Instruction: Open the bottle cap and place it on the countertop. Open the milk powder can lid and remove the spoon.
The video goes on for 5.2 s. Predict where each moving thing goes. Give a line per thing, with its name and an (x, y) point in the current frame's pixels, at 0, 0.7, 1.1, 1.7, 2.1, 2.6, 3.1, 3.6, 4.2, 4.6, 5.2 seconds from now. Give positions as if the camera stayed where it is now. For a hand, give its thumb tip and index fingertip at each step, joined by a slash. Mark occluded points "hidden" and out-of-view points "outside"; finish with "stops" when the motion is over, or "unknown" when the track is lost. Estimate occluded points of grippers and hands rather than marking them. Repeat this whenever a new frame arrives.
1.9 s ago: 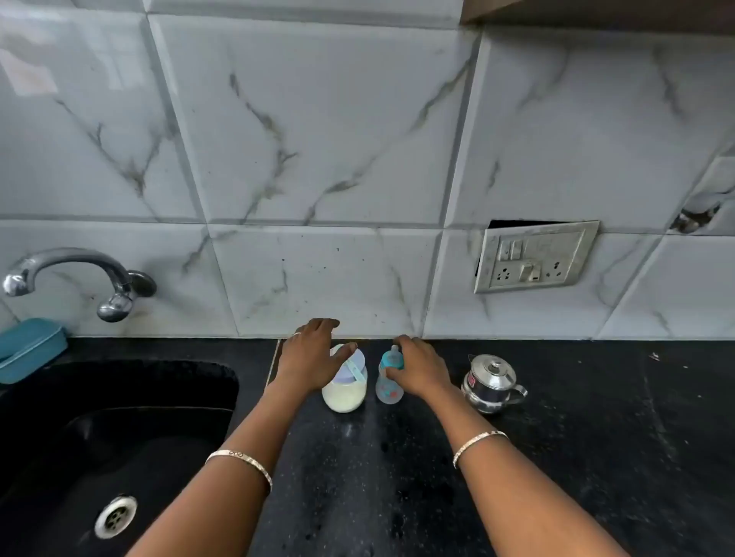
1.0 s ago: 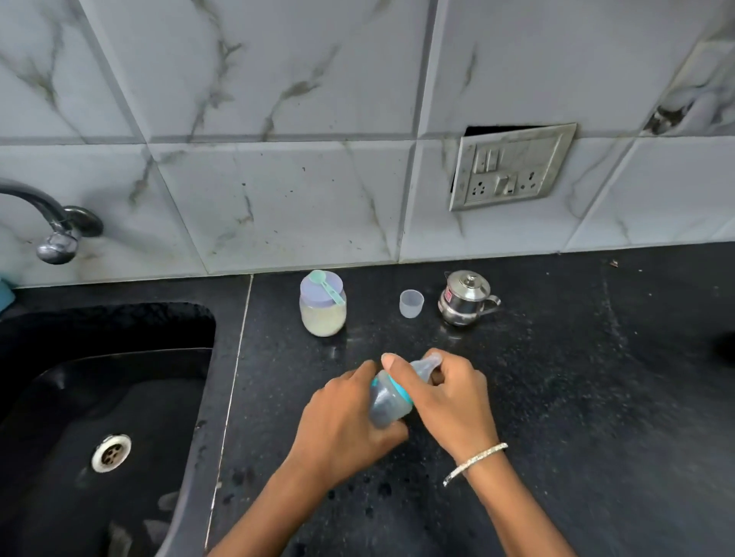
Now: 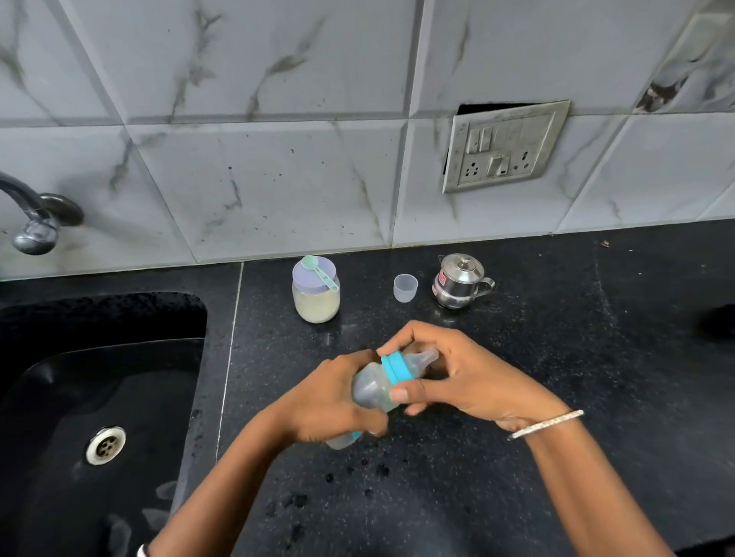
clear baby bottle: (363, 400) (350, 369) (354, 372) (357, 379) stops
blue bottle cap with nipple: (403, 366) (424, 362) (414, 374) (412, 380) stops
clear milk powder jar: (316, 300) (316, 300) (316, 300) (316, 300) (312, 295) (315, 297) (313, 309) (311, 343) (334, 355) (323, 384) (320, 400)
lavender jar lid: (314, 274) (314, 274) (314, 274) (314, 274) (311, 267) (312, 267) (321, 269) (326, 301) (346, 321) (376, 320) (477, 399)
mint green measuring spoon: (317, 270) (317, 270) (317, 270) (317, 270) (312, 259) (342, 241) (342, 228) (323, 245) (354, 278) (369, 264) (510, 391)
left hand: (386, 428)/(389, 390) (373, 387)/(360, 348) (374, 389)/(359, 356) (298, 364)/(293, 316) (330, 309)/(287, 271) (338, 298)/(302, 271) (341, 313)/(312, 272) (352, 366)/(334, 306) (357, 392)/(341, 319) (341, 413)/(341, 344) (343, 436)/(332, 356)
right hand: (390, 394)/(384, 361) (408, 377)/(417, 351) (404, 391)/(410, 360) (381, 331)/(395, 322) (312, 276)/(336, 267) (353, 272)/(336, 273) (286, 267)/(335, 271) (297, 303)/(330, 294) (317, 352)/(349, 319) (379, 372)/(351, 292) (455, 417)/(484, 380)

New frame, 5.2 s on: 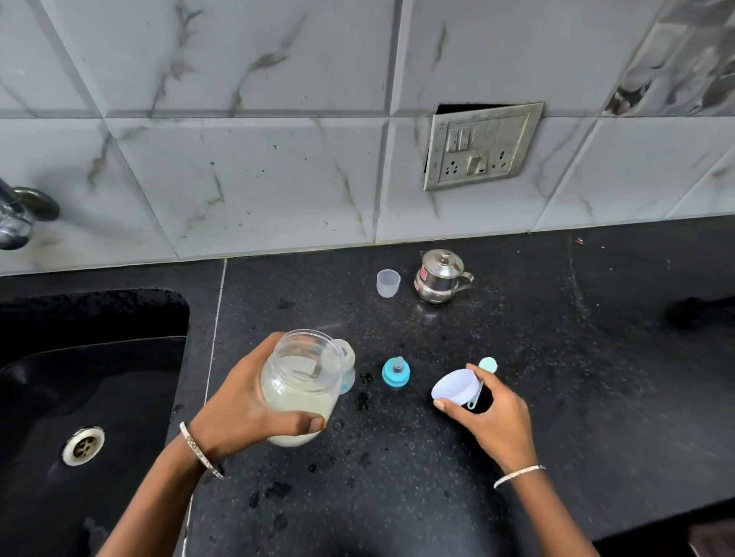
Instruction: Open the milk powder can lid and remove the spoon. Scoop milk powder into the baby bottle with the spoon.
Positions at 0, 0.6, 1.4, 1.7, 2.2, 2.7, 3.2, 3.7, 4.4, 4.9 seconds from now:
clear milk powder jar: (301, 386) (305, 376) (320, 379) (320, 380) (299, 370) (289, 365) (267, 370) (267, 368) (271, 369) (273, 369)
lavender jar lid: (456, 387) (442, 396) stops
mint green measuring spoon: (483, 376) (477, 365) (385, 372) (339, 375) (332, 347) (351, 329) (349, 351) (343, 348) (348, 350) (345, 355)
left hand: (324, 421)/(313, 346) (328, 421)/(315, 340) (331, 425)/(317, 339) (333, 427)/(319, 339) (321, 415)/(288, 338) (316, 405)/(278, 337) (297, 405)/(258, 341) (295, 406)/(258, 340) (299, 408)/(262, 340) (302, 407)/(266, 339)
right hand: (435, 405)/(463, 370) (440, 382)/(457, 359) (344, 389)/(339, 391) (335, 379)/(331, 377) (359, 350)/(366, 344) (375, 336)/(379, 333) (358, 358)/(360, 351) (367, 364)/(361, 351) (365, 360)/(365, 354) (364, 361)/(363, 357)

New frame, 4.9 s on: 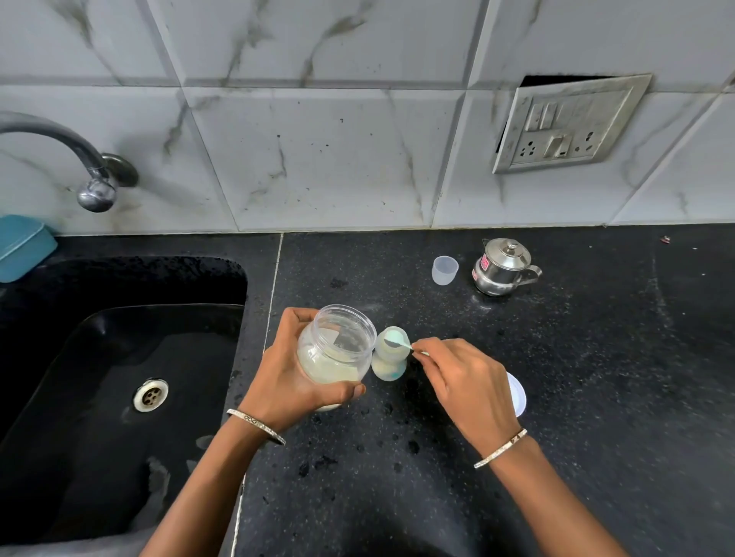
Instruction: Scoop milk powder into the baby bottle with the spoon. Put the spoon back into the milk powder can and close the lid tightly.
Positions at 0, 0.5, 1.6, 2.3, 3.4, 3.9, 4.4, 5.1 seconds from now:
clear milk powder jar: (335, 349) (336, 350) (350, 349) (362, 357) (394, 375) (388, 365) (377, 370) (374, 369)
lavender jar lid: (517, 395) (517, 395) (517, 395) (483, 348) (429, 361) (418, 347) (413, 341) (410, 346)
mint green measuring spoon: (403, 342) (410, 342) (552, 351) (533, 298) (455, 282) (438, 269) (414, 248) (405, 258)
left hand: (365, 391)/(329, 319) (365, 394)/(329, 320) (377, 396)/(344, 316) (390, 407)/(354, 325) (416, 424)/(403, 334) (415, 413)/(397, 322) (402, 408)/(394, 327) (400, 414)/(391, 329)
right hand: (424, 350)/(422, 346) (424, 356)/(422, 329) (549, 408)/(534, 375) (461, 382)/(479, 312) (427, 409)/(416, 314) (410, 399)/(409, 310) (432, 393)/(390, 303) (420, 396)/(392, 311)

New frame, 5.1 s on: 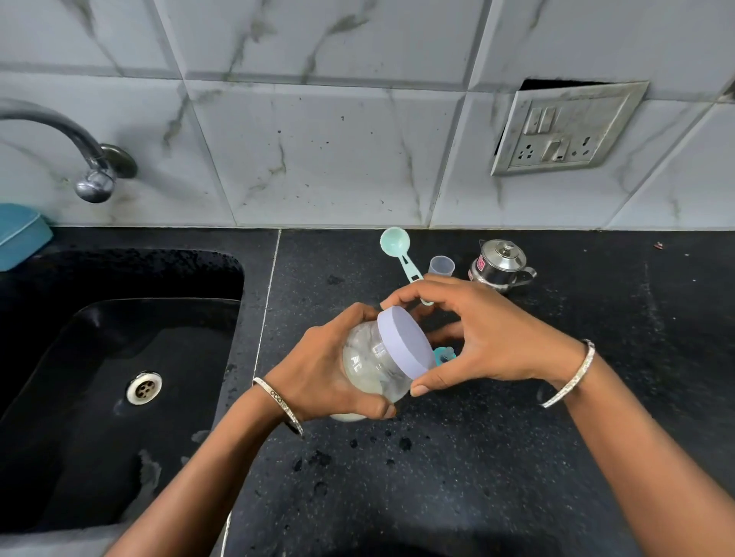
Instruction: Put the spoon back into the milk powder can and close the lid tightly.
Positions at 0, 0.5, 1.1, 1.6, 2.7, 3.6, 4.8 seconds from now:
clear milk powder jar: (369, 364) (367, 361) (366, 356) (364, 354) (370, 343) (368, 341) (362, 340)
lavender jar lid: (405, 341) (401, 338) (400, 340) (398, 338) (396, 315) (394, 314) (387, 318)
mint green measuring spoon: (402, 255) (405, 270) (400, 262) (396, 253) (416, 268) (413, 253) (411, 275)
left hand: (393, 408)/(386, 325) (398, 406)/(388, 321) (392, 400)/(383, 313) (388, 397)/(379, 318) (395, 382)/(378, 296) stops
right hand: (414, 391)/(388, 307) (393, 384)/(391, 319) (401, 389)/(384, 305) (416, 384)/(377, 305) (371, 337)/(398, 308) (375, 339)/(388, 272) (367, 324)/(400, 300)

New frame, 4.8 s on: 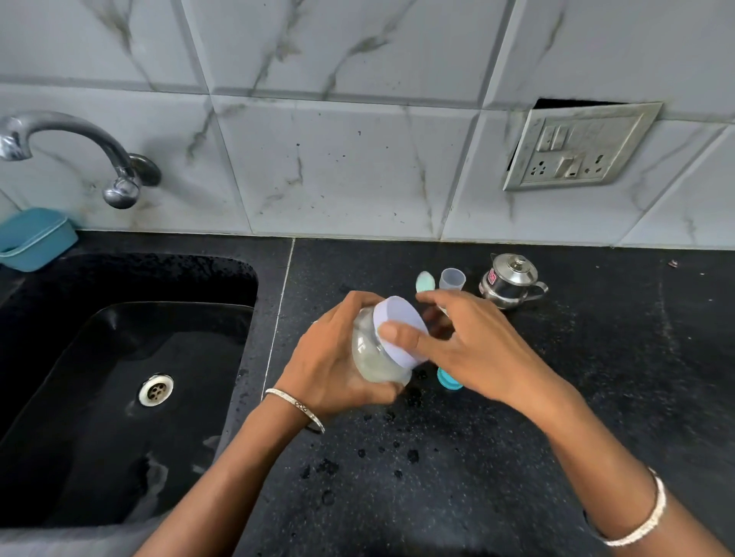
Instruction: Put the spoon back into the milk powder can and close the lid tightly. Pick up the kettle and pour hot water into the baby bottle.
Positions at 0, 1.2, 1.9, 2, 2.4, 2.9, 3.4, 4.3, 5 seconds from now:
clear baby bottle: hidden (396, 370) (396, 370) (396, 370) (396, 370) (396, 370) (393, 361) (345, 316) (378, 332)
clear milk powder jar: (376, 349) (359, 314) (347, 267) (346, 269) (344, 273) stops
lavender jar lid: (401, 327) (376, 280) (350, 246) (350, 246) (347, 251) stops
mint green measuring spoon: (426, 286) (372, 236) (362, 233) (357, 240) (350, 243) stops
left hand: (403, 388)/(387, 305) (390, 336)/(370, 283) (374, 276)/(344, 242) (371, 279)/(341, 243) (367, 285)/(336, 250) (346, 325)/(331, 284) (421, 372)/(403, 340) (379, 312)/(350, 289) (411, 338)/(387, 305)
right hand: (382, 332)/(412, 311) (347, 280)/(365, 264) (371, 251)/(372, 252) (368, 254)/(368, 257) (362, 255)/(363, 259) (429, 254)/(417, 270) (531, 355)/(503, 367) (528, 277)/(536, 293) (558, 265)/(568, 287)

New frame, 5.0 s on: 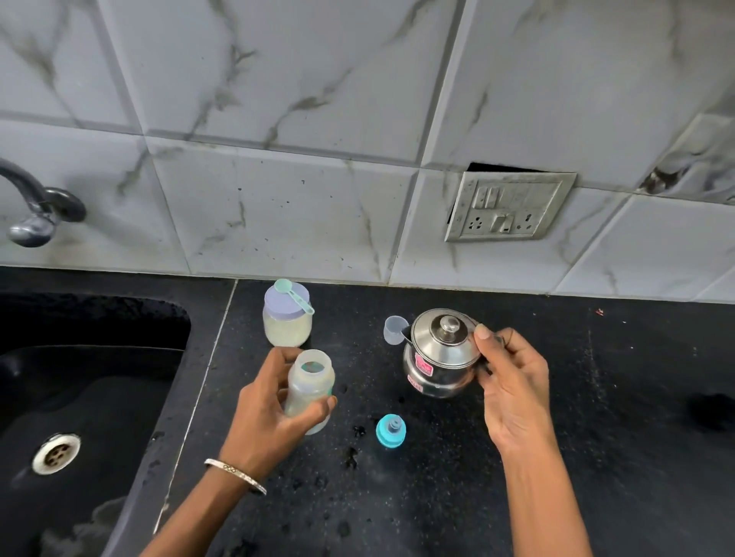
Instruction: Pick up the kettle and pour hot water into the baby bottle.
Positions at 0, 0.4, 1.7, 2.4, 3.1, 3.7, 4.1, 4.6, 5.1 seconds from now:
clear baby bottle: (309, 390) (328, 416) (325, 425) (326, 440) (320, 439) (312, 435) (291, 453) (296, 448) (324, 422)
small steel kettle: (441, 353) (414, 399) (409, 383) (422, 394) (413, 395) (396, 396) (367, 418) (369, 421) (404, 382)
left hand: (335, 404)/(314, 365) (349, 448)/(326, 400) (349, 461)/(321, 409) (354, 483)/(322, 429) (347, 489)/(316, 425) (331, 481)/(301, 415) (305, 506)/(276, 441) (313, 497)/(284, 435) (348, 460)/(320, 403)
right hand: (478, 330)/(489, 351) (441, 357)/(452, 377) (414, 336)/(418, 350) (430, 344)/(437, 361) (420, 343)/(433, 364) (400, 344)/(416, 367) (370, 368)/(378, 390) (373, 368)/(379, 392) (409, 332)/(421, 356)

